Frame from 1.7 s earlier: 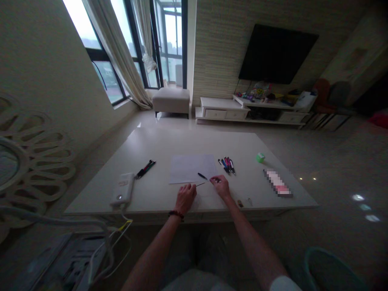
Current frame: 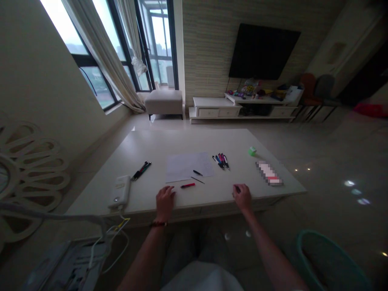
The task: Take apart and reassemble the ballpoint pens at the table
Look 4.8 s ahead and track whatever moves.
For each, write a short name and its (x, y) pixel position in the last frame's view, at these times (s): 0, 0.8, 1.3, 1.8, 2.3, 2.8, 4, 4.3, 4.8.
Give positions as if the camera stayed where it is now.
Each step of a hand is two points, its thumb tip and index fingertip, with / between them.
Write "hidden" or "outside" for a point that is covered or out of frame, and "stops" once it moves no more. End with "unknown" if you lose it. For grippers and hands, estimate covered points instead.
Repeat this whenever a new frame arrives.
thin pen refill: (198, 179) (194, 180) (193, 180) (191, 184) (186, 181) (189, 182) stops
left hand: (175, 192)/(175, 188) (182, 184)/(184, 182) (181, 185)/(184, 182) (188, 188)/(191, 185) (184, 186)/(186, 184) (187, 187)/(188, 188) stops
right hand: (234, 186)/(234, 186) (200, 180)/(200, 180) (199, 180)/(198, 180) (192, 184)/(192, 185) (200, 175)/(198, 175) (199, 177)/(196, 177) (193, 186)/(190, 178) (199, 174)/(201, 172) (204, 175)/(205, 175)

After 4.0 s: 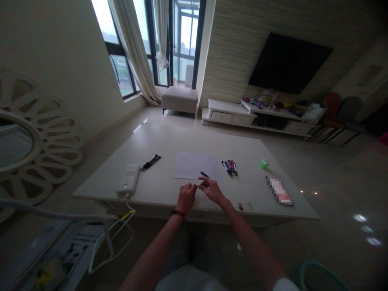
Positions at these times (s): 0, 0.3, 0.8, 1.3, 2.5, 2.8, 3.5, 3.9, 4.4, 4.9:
red ballpoint pen (barrel): hidden hidden hidden (196, 186) (202, 190) (202, 191) (200, 190) (201, 190) stops
black pen grip section: (204, 175) (204, 174) (211, 180) (201, 184) (204, 189) (205, 191) (204, 189) (203, 189) (204, 191) (205, 193)
left hand: (196, 189)/(198, 190) (195, 188)/(196, 189) (195, 188)/(196, 189) (197, 189)/(198, 186) (201, 193)/(201, 190) stops
right hand: (201, 187)/(199, 179) (207, 176)/(209, 175) (214, 179)/(214, 179) (205, 183)/(205, 182) (208, 186)/(210, 196) (209, 184)/(210, 192) (209, 185)/(209, 197) (206, 188)/(207, 197) (207, 189)/(209, 197) (209, 190)/(207, 202)

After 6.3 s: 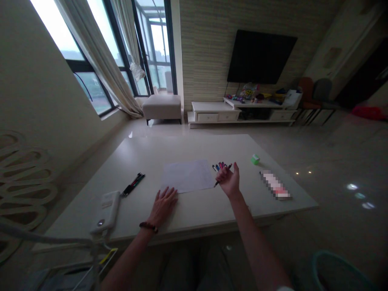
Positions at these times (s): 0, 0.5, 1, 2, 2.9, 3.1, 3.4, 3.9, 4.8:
red ballpoint pen (barrel): (224, 174) (202, 155) (200, 152) (204, 148) (205, 151) (202, 155) (204, 158) (203, 158) (226, 161)
black pen grip section: (217, 184) (200, 158) (194, 158) (198, 157) (199, 159) (196, 158) (198, 162) (198, 163) hidden
right hand: (232, 163)/(226, 173) (209, 143)/(207, 150) (196, 150)/(195, 155) (210, 143)/(206, 152) (202, 147)/(199, 154) (197, 153)/(195, 158) (199, 160)/(197, 162) (199, 161)/(198, 164) (223, 165)/(226, 157)

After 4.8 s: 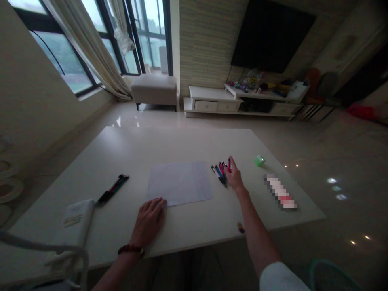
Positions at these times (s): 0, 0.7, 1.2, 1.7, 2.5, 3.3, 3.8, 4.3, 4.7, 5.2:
red ballpoint pen (barrel): (229, 165) (235, 177) stops
green ballpoint pen (barrel): (116, 188) (119, 188) (136, 185) (188, 220) (191, 223) (192, 215) (185, 209) (185, 211) stops
left hand: (163, 211)/(167, 201) (111, 198)/(112, 198) (137, 194)/(140, 196) (184, 236)/(183, 225) (190, 236)/(191, 239) (187, 225)/(190, 228) (181, 218)/(184, 216) stops
right hand: (225, 168)/(229, 159) (248, 206)/(246, 202) (229, 212)/(226, 214) (201, 224)/(200, 236) unknown

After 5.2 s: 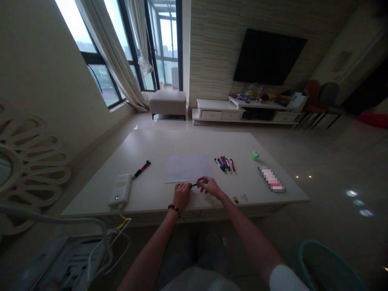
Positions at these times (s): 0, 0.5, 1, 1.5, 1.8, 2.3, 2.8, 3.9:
green ballpoint pen (barrel): (192, 186) (191, 184) hidden hidden hidden hidden hidden (181, 193)
thin pen refill: hidden (196, 181) (193, 179) (194, 181) (193, 181) (192, 177) (199, 188) (198, 186)
left hand: (190, 188)/(192, 188) (188, 190)/(194, 182) (189, 187)/(191, 188) (191, 187)/(192, 189) (189, 186)/(190, 189) (188, 185)/(189, 187) (183, 193)/(184, 191) (171, 195)/(170, 189)
right hand: (196, 183)/(198, 184) (201, 179)/(202, 178) (208, 175)/(210, 174) (199, 177)/(198, 179) (204, 178)/(204, 180) (205, 188)/(206, 188) (204, 189)/(205, 190) (229, 189)/(229, 188)

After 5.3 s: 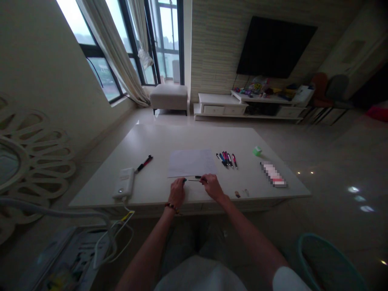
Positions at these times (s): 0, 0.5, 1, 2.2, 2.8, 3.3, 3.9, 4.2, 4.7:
black pen grip section: (198, 177) (198, 177) (198, 177) (198, 177) (198, 161) (199, 174) (198, 177) (192, 181) (190, 183)
right hand: (201, 181)/(200, 181) (196, 182)/(195, 181) (198, 179)/(198, 178) (197, 179)/(195, 179) (201, 168)/(200, 166) (203, 173)/(203, 172) (204, 176)/(203, 176) (197, 181)/(196, 180) (193, 181)/(195, 187)

